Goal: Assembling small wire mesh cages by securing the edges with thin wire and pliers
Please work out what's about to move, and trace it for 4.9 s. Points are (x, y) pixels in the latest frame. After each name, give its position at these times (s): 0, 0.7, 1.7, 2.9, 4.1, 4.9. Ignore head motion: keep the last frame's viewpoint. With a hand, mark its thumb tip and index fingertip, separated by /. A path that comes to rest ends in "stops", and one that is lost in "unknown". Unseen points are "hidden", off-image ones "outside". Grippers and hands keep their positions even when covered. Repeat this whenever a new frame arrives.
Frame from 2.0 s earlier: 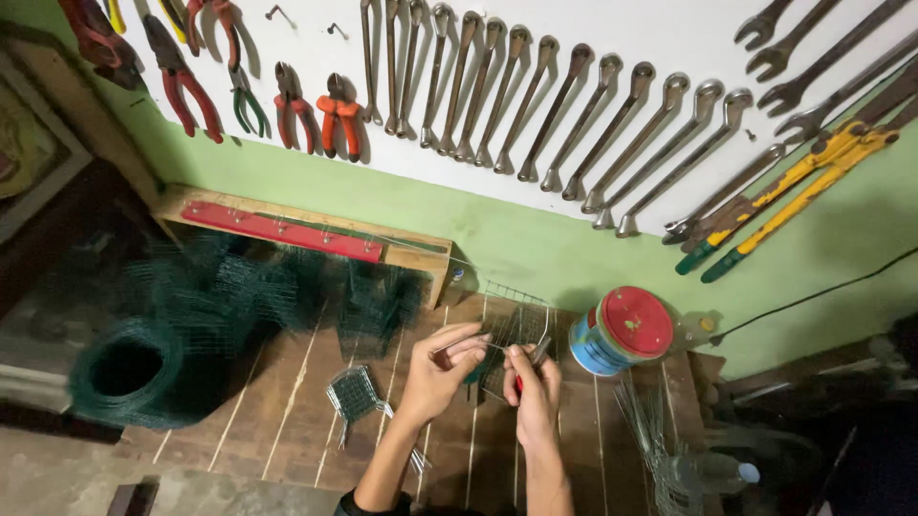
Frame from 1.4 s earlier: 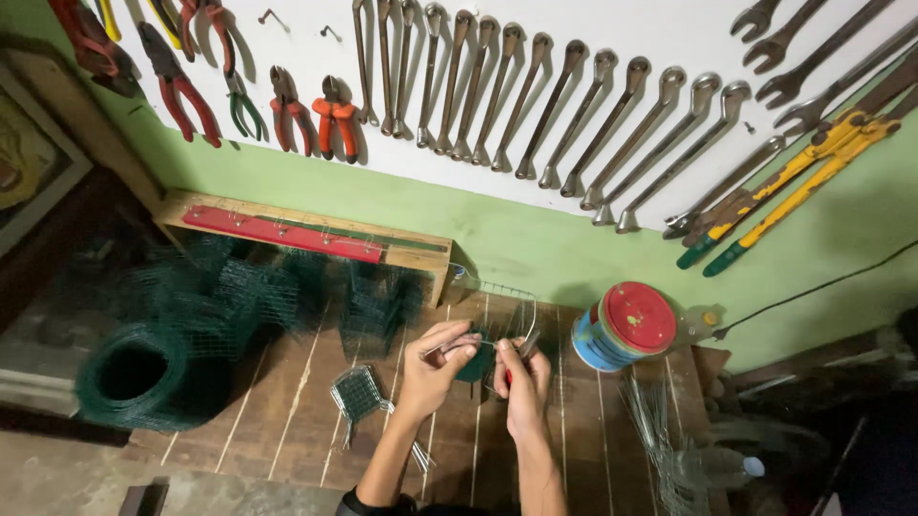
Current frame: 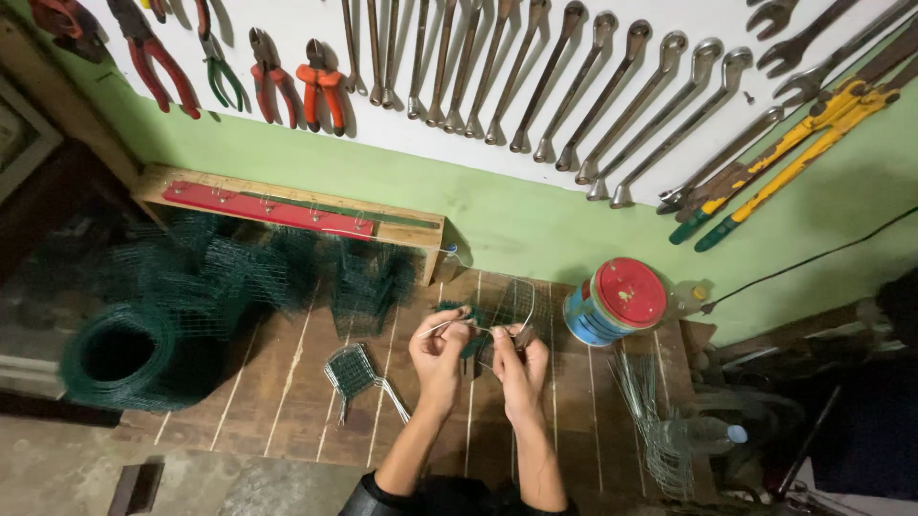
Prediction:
red-handled needle-nose pliers: (521, 340) (537, 339) (563, 343) (567, 353) (570, 345) (576, 340)
bent wire frame with mesh attached: (488, 322) (504, 319) (527, 325) (532, 329) (533, 332) (527, 326)
left hand: (461, 327)/(459, 313) (483, 327)/(465, 302) (505, 338)/(495, 318) (523, 344)/(503, 322) (527, 347)/(512, 333) (508, 332)/(498, 318)
right hand: (498, 331)/(500, 344) (514, 330)/(515, 343) (535, 334)/(533, 351) (541, 346)/(536, 338) (549, 335)/(549, 340) (548, 335)/(541, 336)

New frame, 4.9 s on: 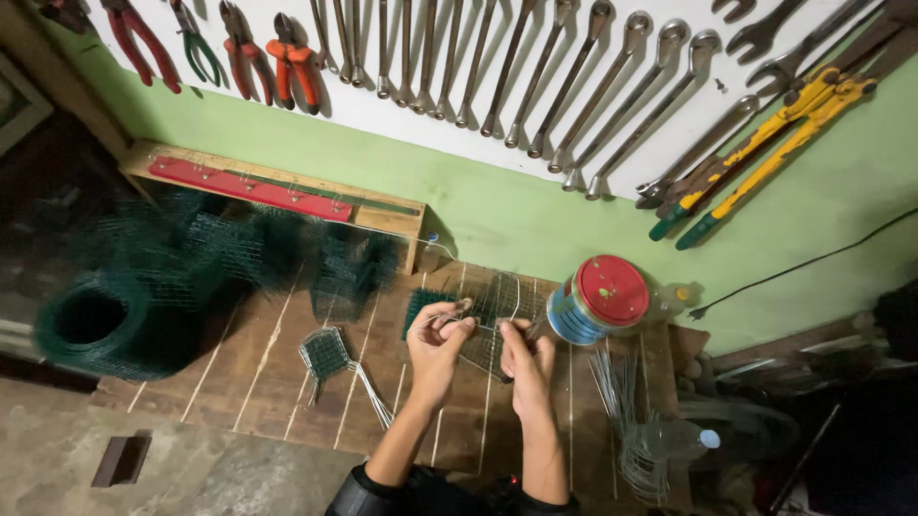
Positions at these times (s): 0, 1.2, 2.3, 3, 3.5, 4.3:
red-handled needle-nose pliers: (529, 333) (371, 330) (374, 356) (452, 383) (409, 356) (409, 356)
bent wire frame with mesh attached: (479, 315) (376, 336) (373, 364) (287, 326) stops
left hand: (466, 322)/(456, 307) (342, 354)/(346, 352) (325, 367)/(320, 362) (351, 402)/(344, 390) (413, 404)/(409, 388) (483, 358)/(479, 348)
right hand: (505, 327)/(499, 328) (376, 332)/(389, 335) (386, 375)/(389, 361) (462, 405)/(462, 384) (469, 379)/(473, 365) (509, 358)/(513, 349)

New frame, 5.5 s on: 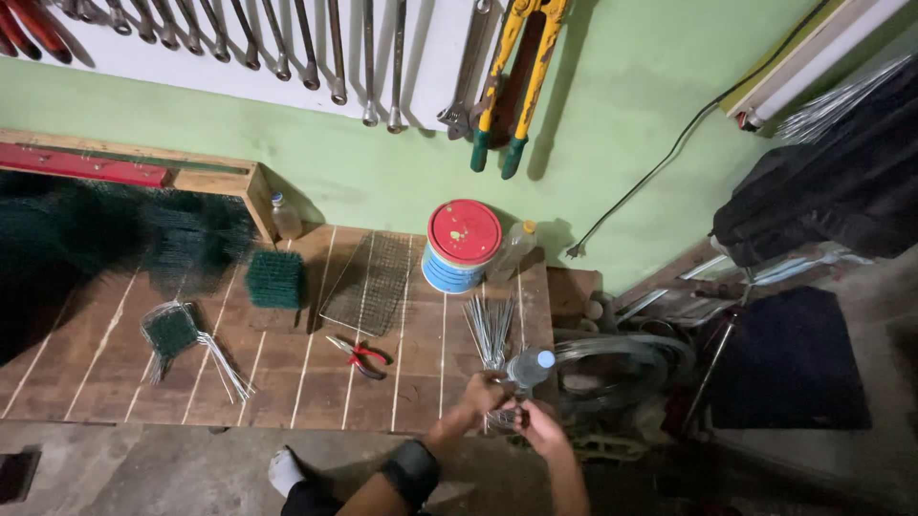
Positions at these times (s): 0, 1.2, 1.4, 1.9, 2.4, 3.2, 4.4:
bent wire frame with long stem: (503, 407) (320, 255) (291, 238) (249, 209) (247, 203) (245, 199) (254, 198)
small green wire mesh square: hidden (352, 289) (330, 278) (308, 260) (307, 251) (321, 251) (310, 240)
left hand: (512, 386)/(506, 378) (316, 263)/(318, 241) (287, 244)/(290, 224) (246, 221)/(250, 202) (243, 216)/(249, 199) (241, 208)/(248, 194) (245, 210)/(258, 197)
right hand: (521, 401)/(511, 404) (341, 302)/(368, 272) (305, 290)/(342, 265) (289, 268)/(333, 242) (285, 260)/(333, 232) (339, 233)/(347, 226) (324, 231)/(336, 221)

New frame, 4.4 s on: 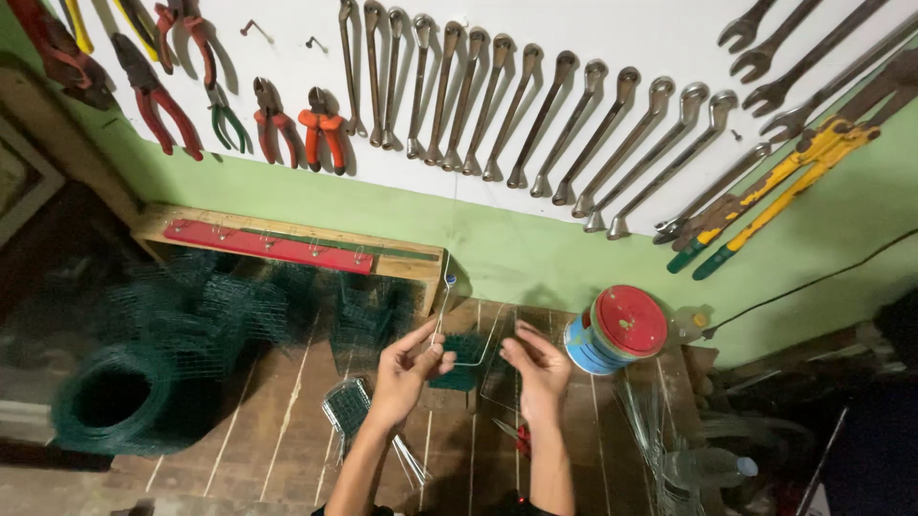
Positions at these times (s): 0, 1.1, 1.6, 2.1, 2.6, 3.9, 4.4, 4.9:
bent wire frame with long stem: (439, 330) (434, 318) (431, 316) (434, 312) (435, 311) (439, 320) (438, 316) (455, 307)
small green wire mesh square: (495, 358) (467, 350) (459, 347) (460, 343) (463, 343) (467, 346) (467, 345) (482, 334)
left hand: (438, 349)/(438, 325) (449, 352)/(438, 311) (462, 357)/(454, 322) (462, 360)/(440, 303) (464, 358)/(444, 308) (476, 365)/(456, 321) (478, 366)/(449, 318) (494, 353)/(466, 306)
right hand: (509, 346)/(516, 331) (497, 338)/(501, 326) (493, 336)/(500, 318) (505, 338)/(507, 315) (507, 340)/(509, 316) (512, 341)/(531, 334) (513, 339)/(531, 335) (525, 325)/(546, 313)

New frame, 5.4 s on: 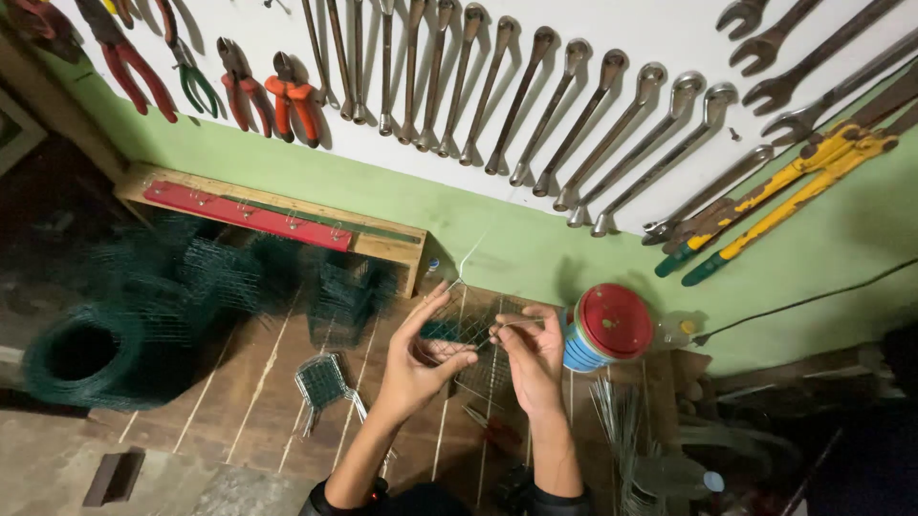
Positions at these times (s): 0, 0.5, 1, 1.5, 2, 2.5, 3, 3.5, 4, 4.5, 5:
red-handled needle-nose pliers: (491, 429) (491, 429) (491, 429) (491, 413) (499, 427) (502, 390) (497, 351) (487, 357) (493, 349) (507, 354) (506, 342)
bent wire frame with long stem: (442, 295) (454, 295) (441, 293) (409, 281) (397, 281) (405, 301) (412, 312) (416, 302) (427, 299) (415, 294) (418, 302)
small green wire mesh square: (463, 327) (474, 325) (464, 322) (436, 311) (423, 317) (420, 339) (431, 345) (435, 335) stops
left hand: (470, 354)/(447, 291) (476, 347)/(472, 316) (470, 344)/(451, 294) (436, 321)/(417, 277) (422, 336)/(402, 283) (416, 351)/(410, 297) (433, 372)/(423, 321) (444, 352)/(427, 306) (450, 356)/(436, 303) (442, 350)/(425, 303) (441, 358)/(423, 307)
right hand: (506, 330)/(526, 308) (518, 328)/(535, 303) (507, 326)/(528, 301) (497, 399)/(498, 400) (497, 440)/(503, 422) (482, 386)/(487, 384) (474, 349)/(470, 344) (510, 350)/(491, 352) (496, 347)/(494, 342) (489, 352)/(497, 346) (484, 337)/(483, 329)

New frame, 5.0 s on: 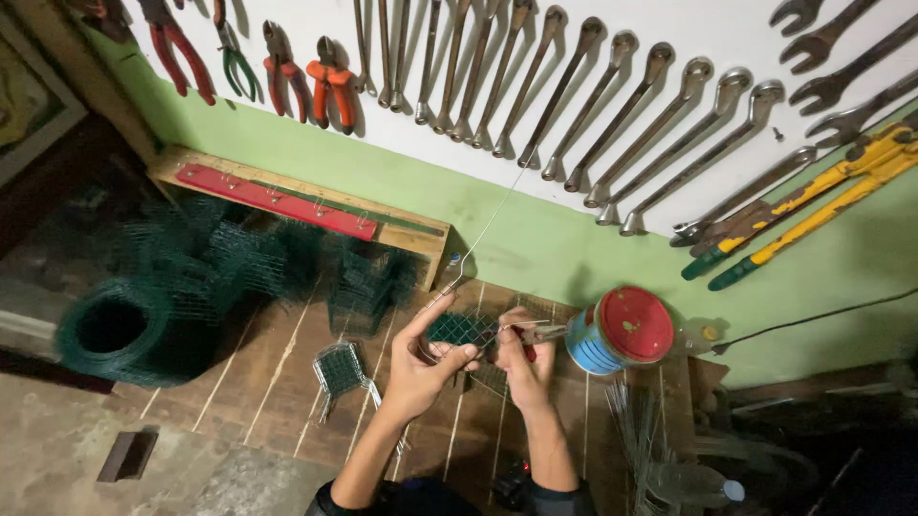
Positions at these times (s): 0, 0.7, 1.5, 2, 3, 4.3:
red-handled needle-nose pliers: (534, 338) (528, 338) (512, 334) (519, 332) (518, 346) (489, 335)
bent wire frame with long stem: (446, 292) (449, 302) (426, 291) (434, 291) (429, 306) (419, 296)
small green wire mesh square: (465, 328) (464, 332) (448, 328) (451, 329) (452, 332) (444, 329)
left hand: (468, 350)/(451, 298) (463, 353)/(453, 305) (446, 348)/(424, 291) (456, 354)/(431, 291) (455, 351)/(431, 309) (450, 352)/(420, 295)
right hand: (509, 332)/(508, 324) (501, 336)/(502, 328) (489, 329)/(485, 329) (496, 328)/(491, 320) (494, 331)/(488, 326) (489, 337)/(493, 324)

